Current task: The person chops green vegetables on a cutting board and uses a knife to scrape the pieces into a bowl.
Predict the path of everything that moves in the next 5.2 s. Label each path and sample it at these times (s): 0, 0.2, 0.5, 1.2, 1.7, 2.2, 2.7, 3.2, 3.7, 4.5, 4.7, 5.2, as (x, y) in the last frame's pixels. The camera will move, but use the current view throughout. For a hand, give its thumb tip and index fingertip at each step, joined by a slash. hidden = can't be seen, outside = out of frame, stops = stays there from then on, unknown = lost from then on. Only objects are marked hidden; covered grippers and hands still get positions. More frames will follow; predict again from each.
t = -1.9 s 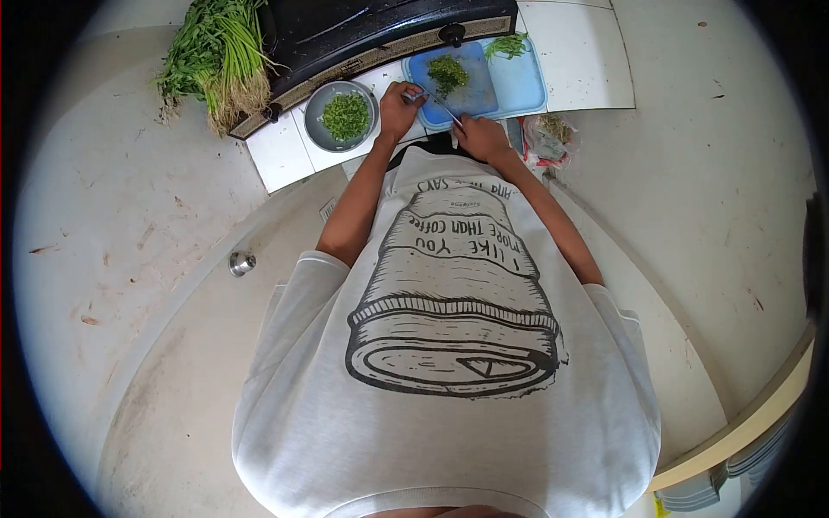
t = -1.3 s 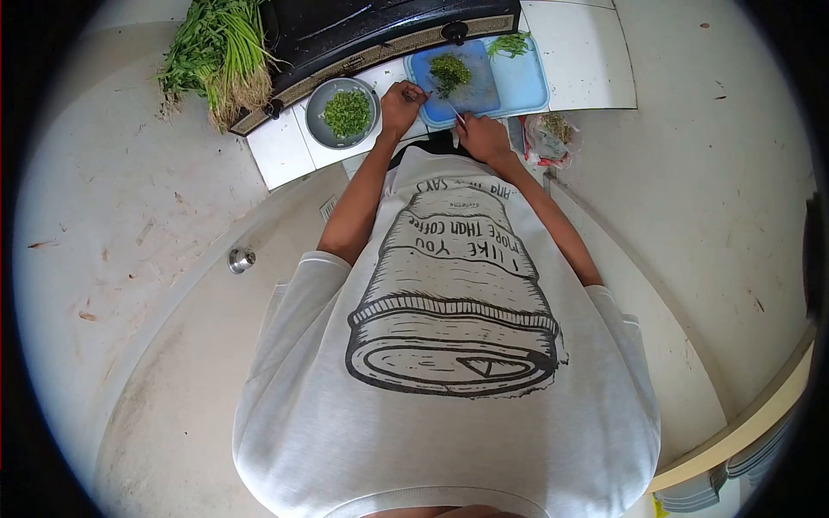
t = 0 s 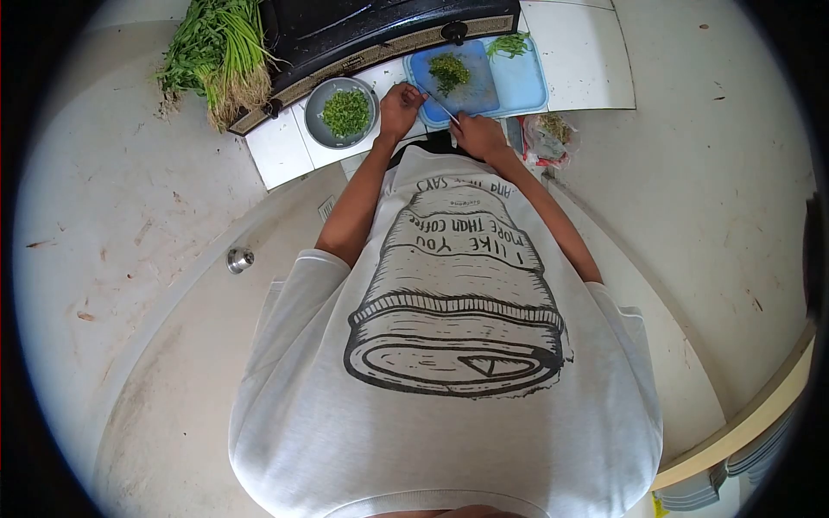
kitchen knife with dark red handle: (444, 109) (451, 111) (450, 112) (454, 111) (464, 99) (478, 106) (484, 110) (489, 108) (487, 106) (481, 95) (484, 102) (483, 105)
left hand: (427, 96)/(417, 96) (426, 96)/(417, 95) (425, 98)/(417, 95) (422, 98)/(416, 95) (423, 93)/(419, 81) (452, 114)/(472, 85) (460, 123)/(484, 97) (451, 107)/(467, 75) (443, 104)/(457, 74) (456, 127)/(483, 94) (438, 105)/(446, 67) (438, 108)/(450, 69)
right hand: (451, 127)/(464, 125) (460, 131)/(471, 130) (458, 131)/(468, 130) (460, 128)/(473, 129) (470, 115)/(486, 120) (488, 123)/(499, 122) (493, 127)/(505, 127) (499, 129)/(510, 129) (499, 130)/(510, 128) (494, 104)/(486, 128) (497, 112)/(490, 136) (496, 113)/(490, 138)

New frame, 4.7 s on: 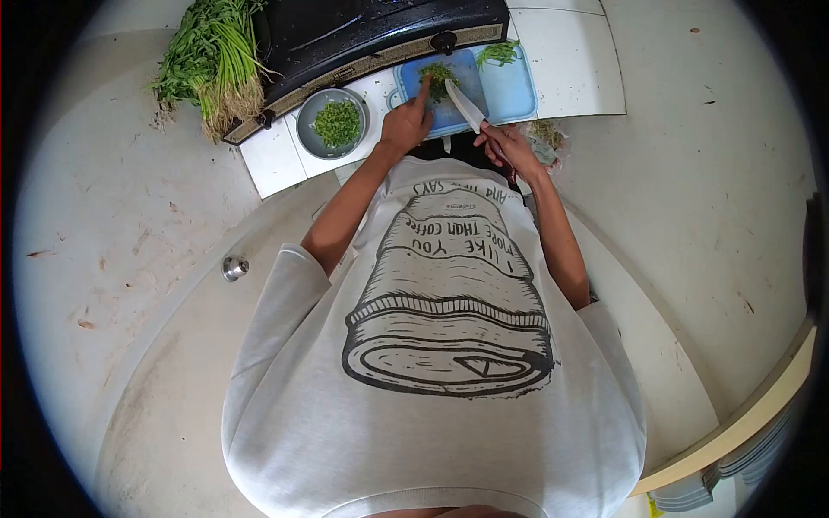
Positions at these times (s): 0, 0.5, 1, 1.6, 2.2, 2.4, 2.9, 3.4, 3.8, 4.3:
kitchen knife with dark red handle: (471, 113) (471, 115) (470, 114) (473, 113) (459, 113) (458, 96) (452, 96) (464, 113) (469, 115) (482, 108)
left hand: (427, 115)/(435, 78) (427, 118)/(439, 80) (442, 131)/(466, 99) (433, 124)/(446, 89) (409, 111)/(400, 90) (406, 111)/(399, 91) (404, 112)/(396, 92) (425, 124)/(434, 98) (433, 122)/(444, 101) (434, 105)/(438, 87)
right hand: (485, 122)/(478, 146) (484, 124)/(478, 148) (481, 122)/(475, 145) (485, 122)/(478, 142) (473, 121)/(483, 116) (475, 108)/(484, 102) (464, 108)/(474, 104) (475, 126)/(484, 119) (482, 130)/(488, 121) (497, 129)/(505, 124)

